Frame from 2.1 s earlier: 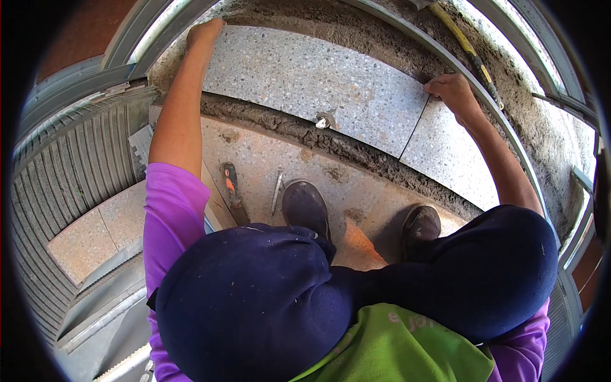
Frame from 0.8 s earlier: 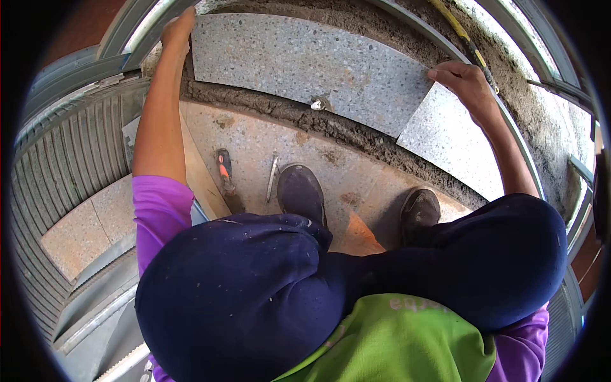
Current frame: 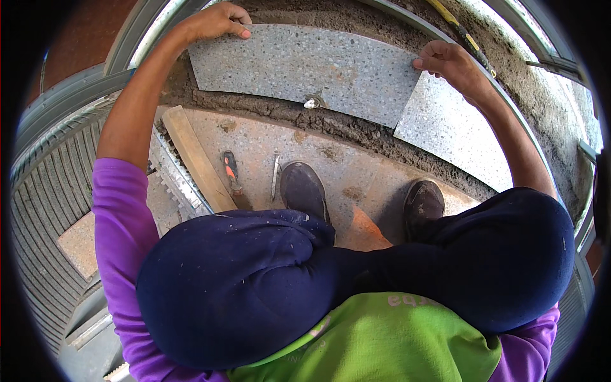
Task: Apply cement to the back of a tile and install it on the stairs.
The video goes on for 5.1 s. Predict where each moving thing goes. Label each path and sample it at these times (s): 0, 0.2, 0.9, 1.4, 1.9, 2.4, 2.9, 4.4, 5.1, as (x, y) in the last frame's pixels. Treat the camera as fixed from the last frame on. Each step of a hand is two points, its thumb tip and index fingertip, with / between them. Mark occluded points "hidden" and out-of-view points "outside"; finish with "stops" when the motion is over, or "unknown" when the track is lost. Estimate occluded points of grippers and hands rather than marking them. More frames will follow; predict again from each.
notched grey speckled tile: (307, 67) (307, 68) (244, 49) hidden outside outside (300, 317) (203, 291) (207, 192)
trowel with orange and black handle: (235, 184) (235, 184) (235, 184) (235, 184) hidden hidden hidden (246, 180) (324, 111)
left hand: (247, 35)/(244, 28) (243, 43)/(236, 36) (138, 116)/(133, 100) unknown
right hand: (416, 63)/(425, 69) (418, 63)/(427, 68) (493, 112)/(502, 102) outside/(504, 371) outside outside (361, 367)/(328, 360) (249, 184)/(244, 180) (350, 140)/(366, 132)

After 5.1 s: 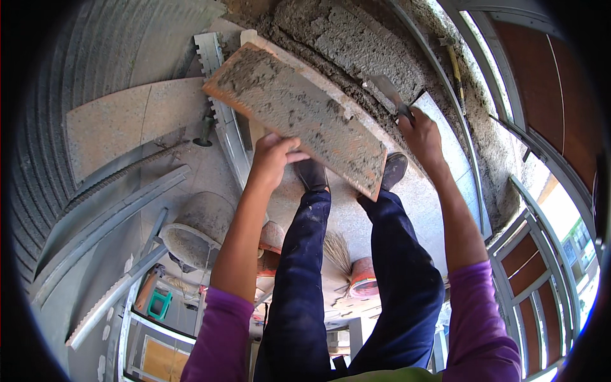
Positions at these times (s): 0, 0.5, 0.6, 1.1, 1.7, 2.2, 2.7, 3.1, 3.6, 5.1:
notched grey speckled tile: (298, 110) (335, 76) (335, 74) (338, 71) (331, 63) (318, 58) (317, 54) (310, 47) (307, 50) (295, 50)
trowel with orange and black handle: (396, 100) (408, 134) (407, 132) (395, 118) (364, 96) (354, 71) (337, 36) (331, 63) (314, 68) (360, 82)
left hand: (298, 138)/(302, 132) (318, 85)/(321, 84) (320, 84)/(321, 82) (322, 76)/(322, 71) (320, 76)/(323, 75) (316, 76)/(321, 77) (319, 74)/(325, 74) (313, 73)/(322, 74) (304, 75)/(313, 74) (286, 77)/(292, 77)
right hand: (403, 118)/(407, 117) (409, 146)/(410, 142) (410, 147)/(411, 137) (395, 137)/(395, 133) (365, 109)/(365, 110) (363, 89)/(361, 93) (346, 46)/(345, 51) (346, 88)/(345, 84) (328, 97)/(332, 84) (358, 106)/(366, 100)

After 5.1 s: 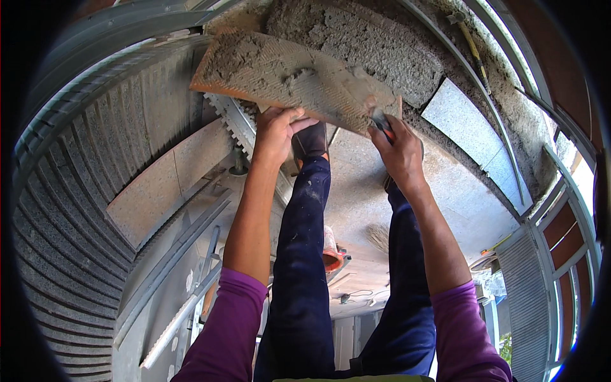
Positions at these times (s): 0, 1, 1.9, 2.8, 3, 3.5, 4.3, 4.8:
notched grey speckled tile: (298, 78) (321, 100) (322, 93) (322, 94) (320, 95) (322, 93) (322, 91) (318, 99)
trowel with orange and black handle: (372, 107) (357, 140) (346, 126) (323, 106) (323, 104) (318, 103) (315, 103) (351, 129)
left hand: (298, 110)/(304, 107) (308, 123)/(312, 124) (320, 114)/(323, 109) (323, 117)/(327, 111) (323, 116)/(327, 110) (320, 115)/(325, 109) (321, 111)/(322, 99) (316, 129)/(316, 116)
right hand: (375, 128)/(383, 116) (363, 160)/(372, 155) (355, 144)/(362, 135) (333, 124)/(339, 111) (332, 120)/(339, 107) (326, 119)/(332, 107) (327, 119)/(332, 106) (364, 150)/(370, 132)

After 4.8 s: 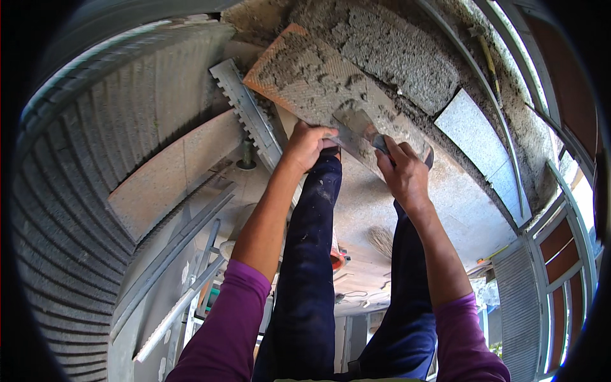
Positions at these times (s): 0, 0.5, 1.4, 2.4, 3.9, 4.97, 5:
notched grey speckled tile: (336, 97) (355, 95) (384, 70) (373, 83) (485, 227) (408, 282) (402, 282)
trowel with orange and black handle: (368, 132) (393, 83) (361, 78) (374, 27) (475, 317) (322, 287) (318, 282)
left hand: (332, 128)/(332, 115) (354, 128)/(357, 116) (372, 95)/(376, 96) (391, 125)/(390, 111) (503, 233)/(509, 216) (427, 290)/(424, 285) (422, 289)/(418, 284)
right hand: (381, 154)/(387, 136) (413, 117)/(416, 104) (377, 105)/(385, 86) (383, 46)/(387, 32) (458, 324)/(465, 326) (328, 288)/(325, 281) (323, 283)/(321, 277)

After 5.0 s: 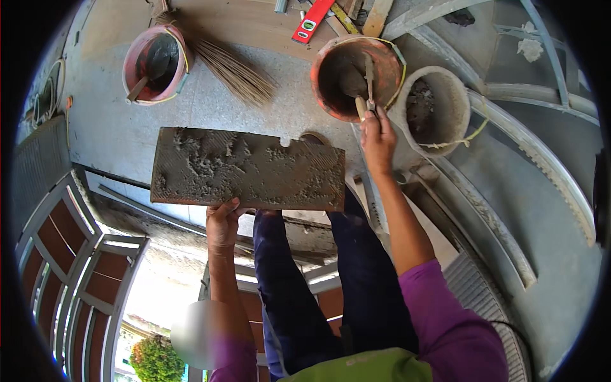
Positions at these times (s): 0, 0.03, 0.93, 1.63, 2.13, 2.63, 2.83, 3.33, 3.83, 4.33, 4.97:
notched grey speckled tile: (248, 170) (255, 164) (289, 124) (328, 119) (326, 111) (325, 116) (330, 124) (339, 119) (326, 123) (320, 110) (291, 95)
trowel with orange and black handle: (370, 92) (372, 91) (319, 166) (357, 108) (336, 137) (333, 106) (349, 91) (336, 121) (377, 87) (338, 97) (320, 143)
left hand: (233, 205)/(231, 191) (238, 197)/(237, 182) (281, 157)/(286, 145) (323, 145)/(327, 139) (325, 135)/(330, 133) (327, 141)/(331, 137) (330, 153)/(333, 147) (344, 145)/(342, 142) (330, 156)/(332, 150) (325, 141)/(328, 137) (293, 129)/(297, 126)
right hand: (364, 118)/(364, 109) (367, 113)/(367, 106) (321, 188)/(330, 170) (353, 127)/(361, 119) (336, 159)/(343, 144) (335, 125)/(340, 119) (351, 100)/(352, 99) (342, 138)/(346, 127) (380, 103)/(376, 98) (342, 107)/(339, 107) (324, 161)/(330, 150)

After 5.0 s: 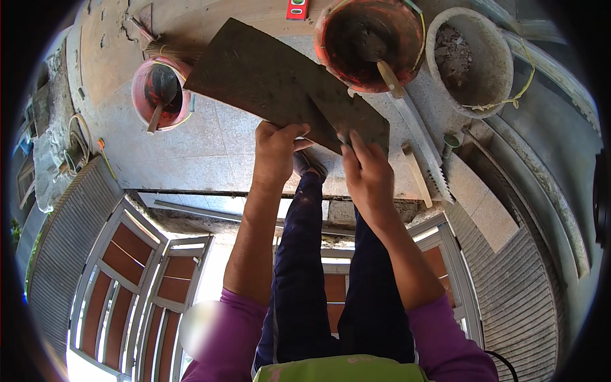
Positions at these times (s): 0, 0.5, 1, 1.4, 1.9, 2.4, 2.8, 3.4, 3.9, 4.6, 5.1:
notched grey speckled tile: (288, 88) (281, 82) (258, 86) (253, 90) (243, 94) (239, 99) (241, 100) (234, 102) (257, 91) (283, 76) (281, 74)
trowel with orange and black handle: (338, 132) (351, 131) (366, 111) (366, 74) (350, 136) (364, 124) (363, 68) (357, 86) (336, 138) (324, 119) (319, 87)
left hand: (302, 125)/(307, 119) (294, 122)/(296, 111) (266, 120)/(270, 108) (255, 121)/(259, 110) (239, 124)/(239, 113) (236, 132)/(232, 121) (231, 133)/(228, 122) (227, 134)/(223, 122) (273, 126)/(276, 114) (301, 118)/(309, 110) (301, 116)/(306, 108)
right hand: (346, 151)/(352, 136) (360, 149)/(365, 134) (370, 130)/(373, 117) (375, 95)/(375, 90) (358, 160)/(364, 142) (370, 149)/(375, 135) (372, 82)/(373, 79) (365, 102)/(368, 97) (352, 168)/(355, 146) (337, 148)/(339, 125) (331, 111)/(336, 93)

